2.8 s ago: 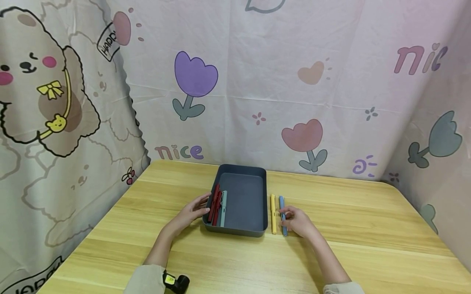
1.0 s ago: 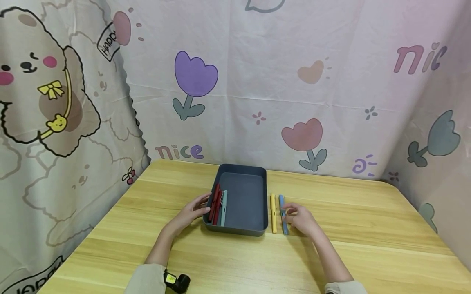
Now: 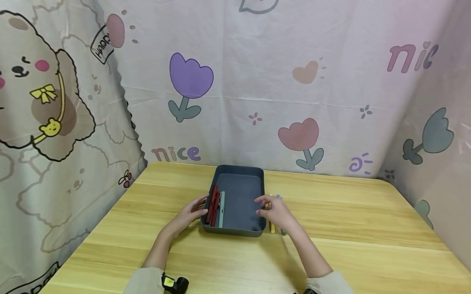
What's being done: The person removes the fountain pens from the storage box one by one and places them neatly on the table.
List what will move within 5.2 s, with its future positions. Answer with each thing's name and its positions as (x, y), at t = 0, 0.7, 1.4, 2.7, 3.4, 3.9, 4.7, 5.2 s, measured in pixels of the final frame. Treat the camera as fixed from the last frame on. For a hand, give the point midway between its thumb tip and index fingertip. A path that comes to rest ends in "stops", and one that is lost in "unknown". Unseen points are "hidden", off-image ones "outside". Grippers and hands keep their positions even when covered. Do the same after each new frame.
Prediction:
right hand: (251, 209) (226, 214) (215, 216) (212, 218) (215, 218) (216, 217) (215, 218) (216, 213)

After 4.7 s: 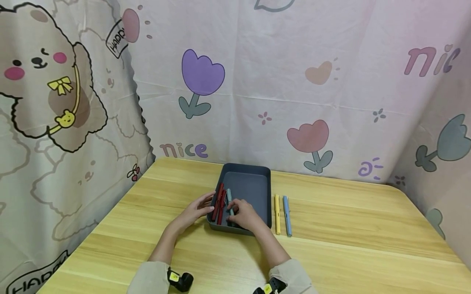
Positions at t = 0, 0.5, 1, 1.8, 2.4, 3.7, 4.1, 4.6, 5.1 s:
pale green fountain pen: (230, 207) (231, 205) (233, 204) (240, 202) (250, 203) (278, 205) (286, 206) (294, 208) (299, 210)
right hand: (222, 216) (222, 211) (225, 209) (233, 207) (243, 209) (272, 212) (281, 213) (289, 214) (293, 215)

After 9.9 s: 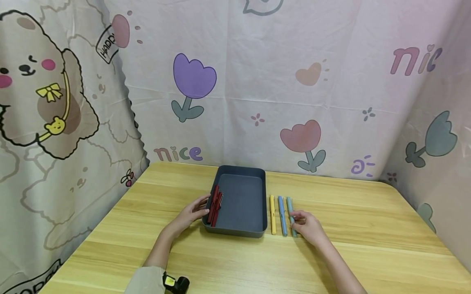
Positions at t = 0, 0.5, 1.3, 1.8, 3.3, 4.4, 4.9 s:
right hand: (288, 223) (288, 223) (287, 223) (288, 220) (242, 211) (211, 213) (207, 214)

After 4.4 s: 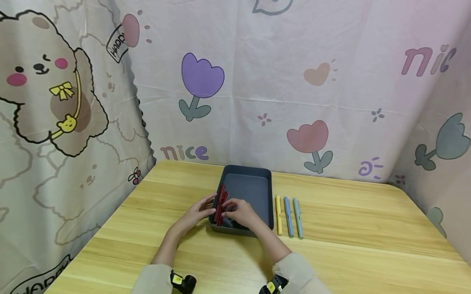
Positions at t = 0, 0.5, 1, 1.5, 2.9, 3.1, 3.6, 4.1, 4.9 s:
red fountain pen: (223, 208) (223, 209) (224, 208) (227, 208) (230, 206) (230, 206) (231, 207) (232, 204) (246, 202)
right hand: (217, 213) (214, 213) (214, 215) (218, 216) (222, 211) (222, 210) (221, 210) (223, 207) (237, 205)

